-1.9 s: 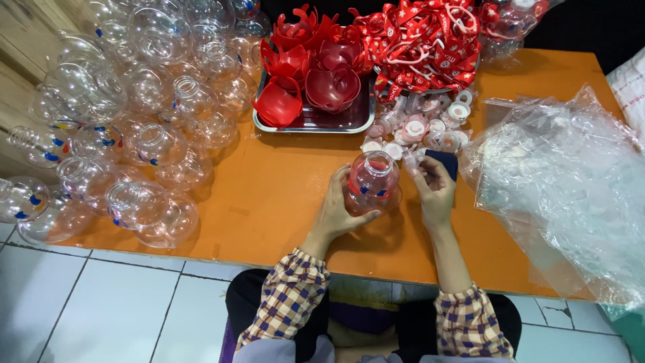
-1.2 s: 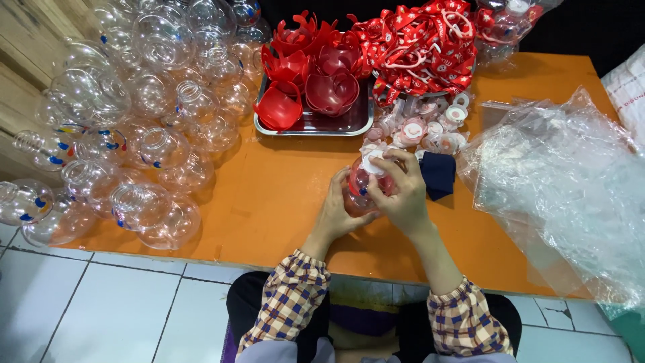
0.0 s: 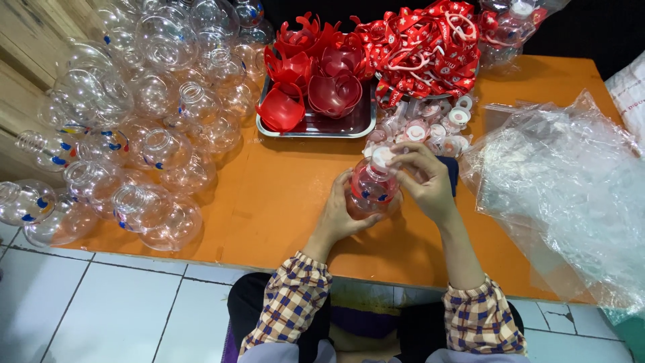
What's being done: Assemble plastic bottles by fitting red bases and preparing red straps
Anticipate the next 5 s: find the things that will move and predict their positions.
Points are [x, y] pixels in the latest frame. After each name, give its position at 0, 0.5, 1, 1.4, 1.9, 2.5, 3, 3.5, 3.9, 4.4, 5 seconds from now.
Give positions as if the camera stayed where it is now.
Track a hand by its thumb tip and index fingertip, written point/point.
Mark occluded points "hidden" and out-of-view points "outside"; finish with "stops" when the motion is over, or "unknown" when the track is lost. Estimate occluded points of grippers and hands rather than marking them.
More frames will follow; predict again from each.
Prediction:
right hand: [391, 170]/[388, 164] [382, 181]/[378, 168] [369, 175]/[376, 171] [363, 167]/[375, 167] [369, 176]/[373, 172] [367, 177]/[383, 148] [375, 180]/[361, 152] [374, 182]/[363, 164] [378, 184]/[360, 170] [370, 182]/[362, 161] [349, 177]/[390, 149]

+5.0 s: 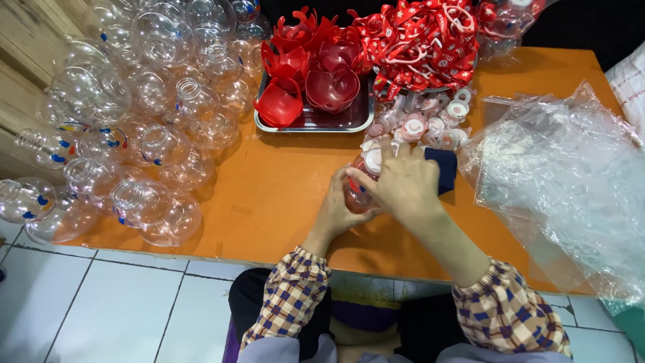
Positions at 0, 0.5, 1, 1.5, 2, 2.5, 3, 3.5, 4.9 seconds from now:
clear bottle with red base: [361, 186] [365, 180] [359, 182] [363, 179] [370, 178] [364, 182] [371, 180] [371, 178] [333, 149]
white crown-shaped bottle cap: [374, 159] [374, 151] [371, 154] [373, 152] [379, 151] [380, 153] [383, 154] [382, 151] [335, 124]
left hand: [380, 213]/[350, 165] [379, 213]/[351, 167] [380, 213]/[351, 167] [378, 211]/[348, 166] [379, 211]/[351, 167] [379, 214]/[351, 168] [381, 214]/[352, 168] [383, 216]/[350, 168] [345, 184]/[302, 148]
right hand: [347, 170]/[388, 141] [374, 173]/[372, 155] [360, 167]/[382, 153] [362, 176]/[380, 139] [368, 167]/[363, 144] [361, 168]/[372, 142] [372, 173]/[368, 141] [367, 174]/[369, 144] [422, 177]/[442, 160]

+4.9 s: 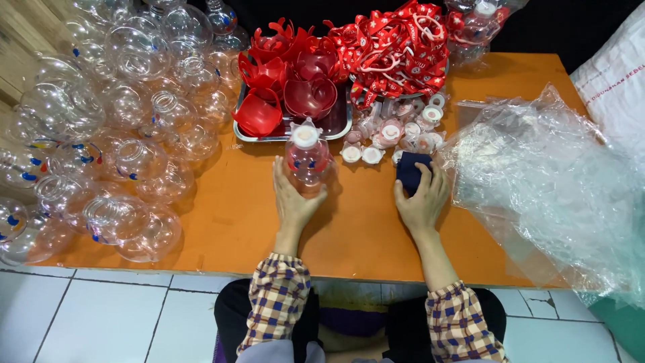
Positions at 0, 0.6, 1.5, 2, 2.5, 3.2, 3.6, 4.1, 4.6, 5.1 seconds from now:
folded navy cloth: [412, 170] [413, 171] [412, 149] [409, 138] stops
red strap with pink ring: hidden hidden hidden [395, 67] [394, 75] [387, 133] [391, 132] [387, 134] [389, 133] [379, 135]
red strap with pink ring: [427, 32] [427, 32] [427, 32] [427, 32] [427, 32] [427, 32] [449, 67] [445, 84] [438, 76] [406, 149]
left hand: [325, 191]/[281, 158] [320, 186]/[277, 153] [378, 156]/[369, 127] [378, 144]/[364, 117] [379, 150]/[370, 119] [367, 169]/[369, 159] [366, 171]/[364, 169] [356, 170]/[353, 172] [358, 167]/[359, 161] [354, 163]/[351, 157]
right hand: [399, 182]/[417, 165] [409, 184]/[421, 167] [396, 148]/[404, 136] [376, 101]/[374, 85] [375, 100]/[377, 88] [380, 181]/[372, 169] [428, 111]/[436, 109] [434, 104]/[437, 97] [441, 95]/[443, 85] [397, 167]/[404, 167]

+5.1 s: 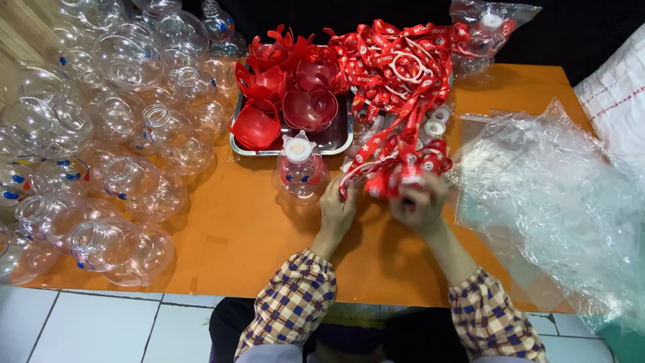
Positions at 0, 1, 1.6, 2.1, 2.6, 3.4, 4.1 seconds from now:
red strap with pink ring: [378, 151] [386, 148] [374, 94] [374, 108] stops
red strap with pink ring: [408, 173] [403, 205] [403, 205] [400, 202] [403, 200] [402, 209] [390, 206]
left hand: [352, 181]/[349, 174] [361, 188]/[358, 185] [380, 203]/[377, 188] [385, 215]/[382, 201] [378, 219]/[382, 199] [396, 263]/[390, 240] [343, 216]/[338, 201]
right hand: [397, 187]/[405, 187] [371, 193]/[381, 156] [396, 116]/[386, 73] [408, 163]/[403, 159] [415, 203]/[412, 193] [417, 218]/[418, 213] [402, 210]/[409, 199]

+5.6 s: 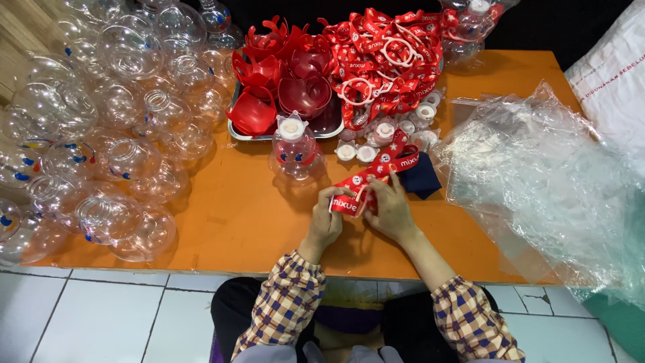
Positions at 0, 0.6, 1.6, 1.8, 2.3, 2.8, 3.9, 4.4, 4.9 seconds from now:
red strap with pink ring: [371, 182] [362, 192] [365, 192] [364, 193] [359, 193] [356, 197] [359, 196] [362, 203] [360, 203]
left hand: [336, 201]/[340, 192] [317, 198]/[320, 178] [280, 182]/[283, 176] [286, 183]/[286, 178] [272, 183]/[281, 182] [281, 191]/[279, 185] [273, 203]/[273, 183] [304, 217]/[304, 194] [367, 219]/[356, 182]
right hand: [363, 206]/[367, 187] [385, 195]/[383, 188] [457, 175]/[462, 168] [454, 179]/[456, 174] [457, 173]/[439, 170] [443, 180]/[445, 173] [451, 187]/[442, 190] [438, 185]/[442, 176] [437, 189]/[444, 186]

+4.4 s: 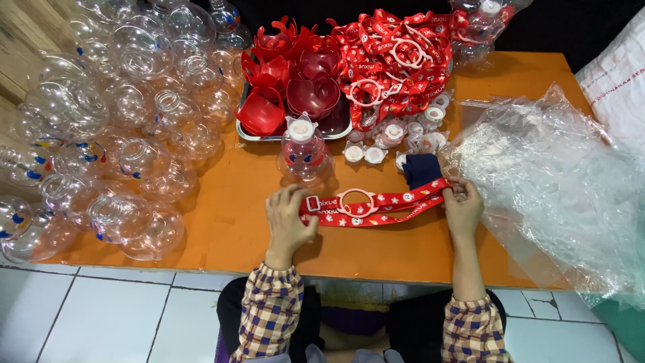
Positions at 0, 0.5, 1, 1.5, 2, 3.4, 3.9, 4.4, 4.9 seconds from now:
red strap with pink ring: [369, 206] [366, 205] [366, 206] [363, 207] [363, 208] [369, 214] [368, 215] [370, 215] [382, 212]
left hand: [310, 219]/[311, 196] [374, 221]/[363, 184] [364, 198]/[349, 173] [345, 193]/[333, 175] [339, 194]/[326, 172] [370, 230]/[369, 200] [366, 234]/[368, 204] [374, 239]/[372, 204] [332, 212]/[335, 189]
right hand: [445, 188]/[450, 179] [444, 192]/[451, 189] [435, 197]/[431, 185] [411, 208]/[426, 197] [426, 201]/[428, 197] [378, 221]/[377, 199] [378, 217]/[376, 205] [377, 219]/[378, 201] [441, 200]/[431, 199]

